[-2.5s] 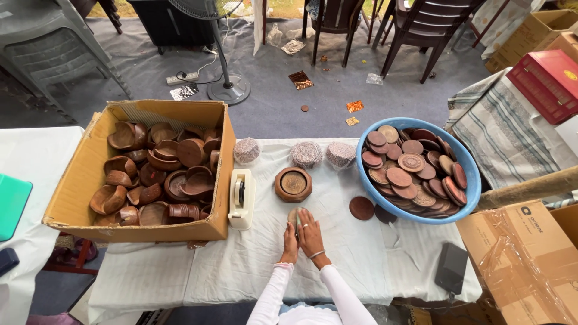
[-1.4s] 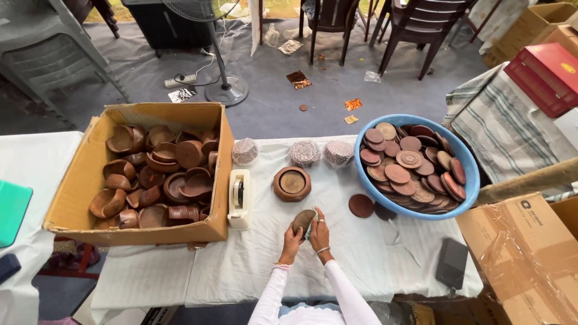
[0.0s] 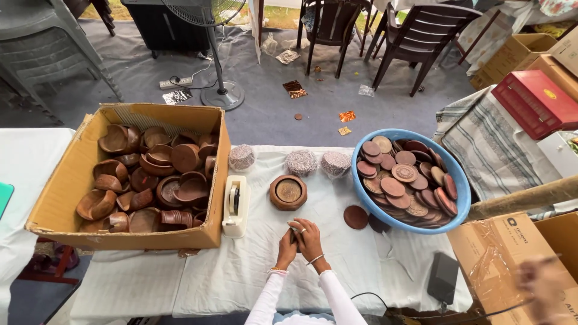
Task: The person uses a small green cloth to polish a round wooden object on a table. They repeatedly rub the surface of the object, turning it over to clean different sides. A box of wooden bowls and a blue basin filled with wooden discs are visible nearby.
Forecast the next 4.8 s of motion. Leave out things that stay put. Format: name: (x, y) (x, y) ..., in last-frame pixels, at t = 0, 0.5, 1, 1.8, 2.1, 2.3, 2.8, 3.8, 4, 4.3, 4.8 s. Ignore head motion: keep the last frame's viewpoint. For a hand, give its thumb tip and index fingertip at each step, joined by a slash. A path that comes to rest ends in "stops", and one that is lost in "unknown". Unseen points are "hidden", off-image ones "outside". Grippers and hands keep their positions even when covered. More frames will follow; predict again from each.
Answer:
small green cloth: (294, 226) (301, 237) (303, 235) (301, 235) (301, 233) (306, 240) (298, 237) (292, 218) (295, 219) (302, 248) (302, 254)
brown wooden disc: (296, 235) (292, 228) (301, 245) (299, 245) (291, 232) (300, 250) (289, 236) (295, 235) (293, 226) (292, 213) (283, 189)
left hand: (298, 233)/(297, 226) (284, 227)/(288, 223) (293, 226)/(300, 226) (291, 226)/(295, 232) (280, 224)/(286, 225) (295, 230)/(300, 235) (272, 222)/(279, 226) (288, 222)/(294, 221) (289, 222)/(294, 234) (292, 213)/(289, 206) (287, 195)/(289, 181)
right hand: (296, 231)/(290, 222) (303, 231)/(312, 217) (294, 224)/(290, 225) (296, 225)/(292, 224) (302, 223)/(302, 216) (296, 229)/(291, 229) (300, 226)/(300, 218) (286, 236)/(288, 217) (291, 225)/(294, 212) (304, 238)/(303, 240) (306, 240)/(299, 244)

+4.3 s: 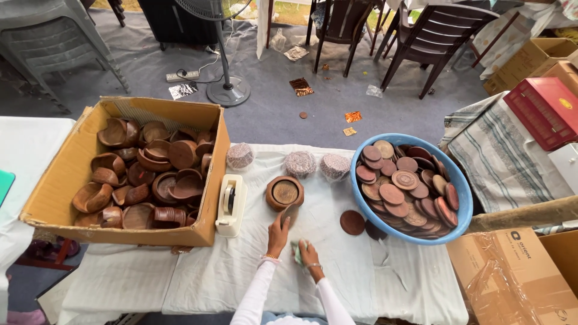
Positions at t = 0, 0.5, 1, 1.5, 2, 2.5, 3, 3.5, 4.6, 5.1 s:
small green cloth: (298, 251) (298, 257) (298, 257) (349, 220) (295, 241) (292, 222) (293, 228) (294, 233) (290, 236) (292, 231)
brown wooden disc: (288, 216) (282, 190) stops
reddish wooden disc: (352, 222) (352, 222) (352, 222) (349, 220) (296, 231) (293, 237) (292, 243) stops
left hand: (288, 216)/(286, 209) (285, 197)/(288, 182) (299, 205)/(287, 183) (332, 224)/(324, 220) (325, 294)/(332, 263) (302, 302)/(316, 272) (283, 202)/(274, 192) (285, 229)/(282, 228) (259, 233)/(291, 232) (270, 231)/(289, 229)
right hand: (300, 240)/(300, 242) (302, 243)/(296, 246) (301, 243)/(296, 246) (344, 214)/(348, 218) (310, 220)/(325, 212) (289, 240)/(295, 226) (284, 253)/(284, 239) (283, 249)/(289, 228) (289, 250)/(284, 235) (286, 244)/(288, 225)

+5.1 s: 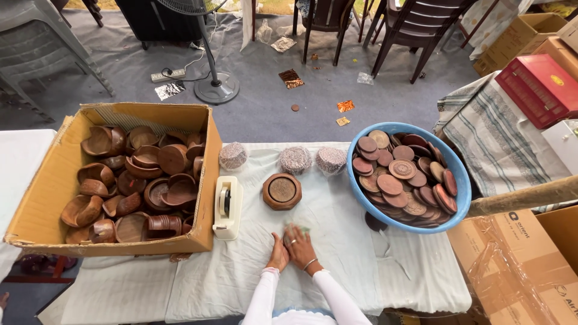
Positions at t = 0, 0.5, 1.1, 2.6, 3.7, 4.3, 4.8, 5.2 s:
small green cloth: (295, 228) (302, 225) (288, 224) (286, 232) (291, 242) (285, 236) (293, 230) (291, 239)
right hand: (290, 242)/(291, 223) (293, 233)/(295, 218) (281, 238)/(277, 225) (284, 240)/(280, 224) (293, 250)/(289, 231) (286, 246)/(281, 230) (293, 233)/(298, 217) (293, 249)/(287, 231)

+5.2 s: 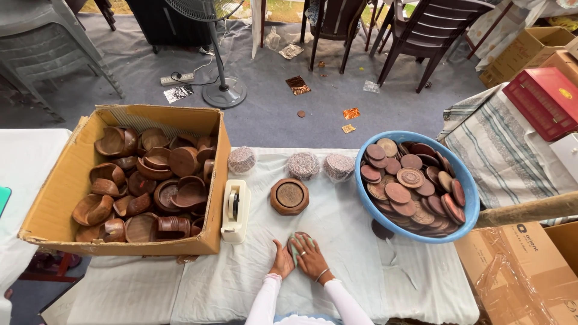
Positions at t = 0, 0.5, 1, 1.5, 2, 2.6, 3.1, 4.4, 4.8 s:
small green cloth: (294, 247) (287, 239) (292, 232) (302, 239) (291, 245) (293, 237) (299, 229) hidden (304, 232)
left hand: (272, 236)/(298, 232) (271, 237)/(288, 234) (270, 236)/(293, 234) (271, 235)/(295, 234) (278, 234)/(295, 230) (295, 244)/(295, 241) (299, 251)/(299, 241) stops
right hand: (296, 257)/(291, 239) (287, 249)/(284, 232) (288, 240)/(292, 224) (301, 244)/(302, 226) (291, 254)/(288, 235) (291, 242)/(284, 229) (300, 224)/(296, 227) (292, 238)/(288, 235) (310, 227)/(304, 226)

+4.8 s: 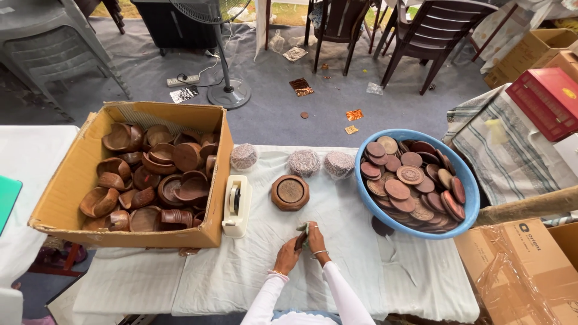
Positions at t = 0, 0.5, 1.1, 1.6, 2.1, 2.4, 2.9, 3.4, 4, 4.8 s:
small green cloth: (304, 228) (292, 235) (299, 237) (304, 237) (301, 236) (294, 234) (302, 235) (302, 226) (316, 226) (304, 218)
reddish wooden disc: (301, 240) (294, 242) (295, 241) (296, 240) (294, 239) (296, 249) (292, 237) (299, 239) (303, 227) (294, 227)
left hand: (301, 248)/(300, 237) (296, 240)/(295, 242) (299, 240)/(297, 239) (299, 242)/(294, 234) (292, 236)/(296, 233) (294, 239)/(297, 235) (285, 233)/(289, 232) (298, 230)/(302, 226) (303, 221)/(303, 217) (284, 214)/(285, 218)
right hand: (311, 223)/(304, 222) (291, 238)/(288, 229) (293, 233)/(289, 227) (307, 228)/(305, 225) (304, 235)/(310, 222) (293, 233)/(294, 229) (300, 239)/(306, 224) (300, 226)/(296, 223) (316, 223)/(321, 212) (305, 221)/(301, 213)

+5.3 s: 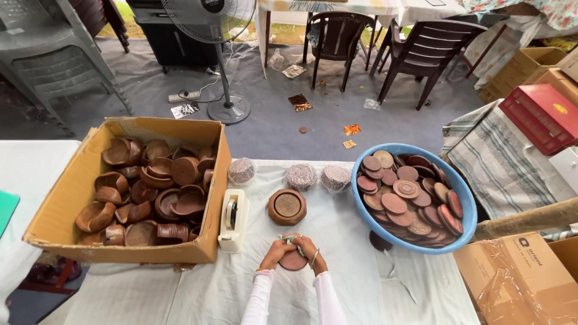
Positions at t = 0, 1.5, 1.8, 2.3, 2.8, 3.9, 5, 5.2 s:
small green cloth: (291, 240) (292, 230) (290, 234) (294, 230) (296, 221) (284, 229) (285, 236) (286, 235)
reddish wooden disc: (293, 258) (279, 232) (288, 248) (290, 246) (287, 231) (284, 243) (284, 253) (280, 248)
left hand: (295, 245)/(298, 244) (270, 229)/(270, 226) (287, 236)/(290, 235) (289, 232)/(291, 231) (278, 224)/(282, 223) (277, 227)/(280, 231) (283, 240)/(287, 241) (275, 233)/(279, 236)
right hand: (292, 242)/(283, 239) (288, 229)/(287, 218) (290, 233)/(283, 227) (297, 228)/(291, 218) (295, 223)/(292, 213) (283, 229)/(275, 226) (287, 234)/(281, 229) (281, 236)/(274, 230)

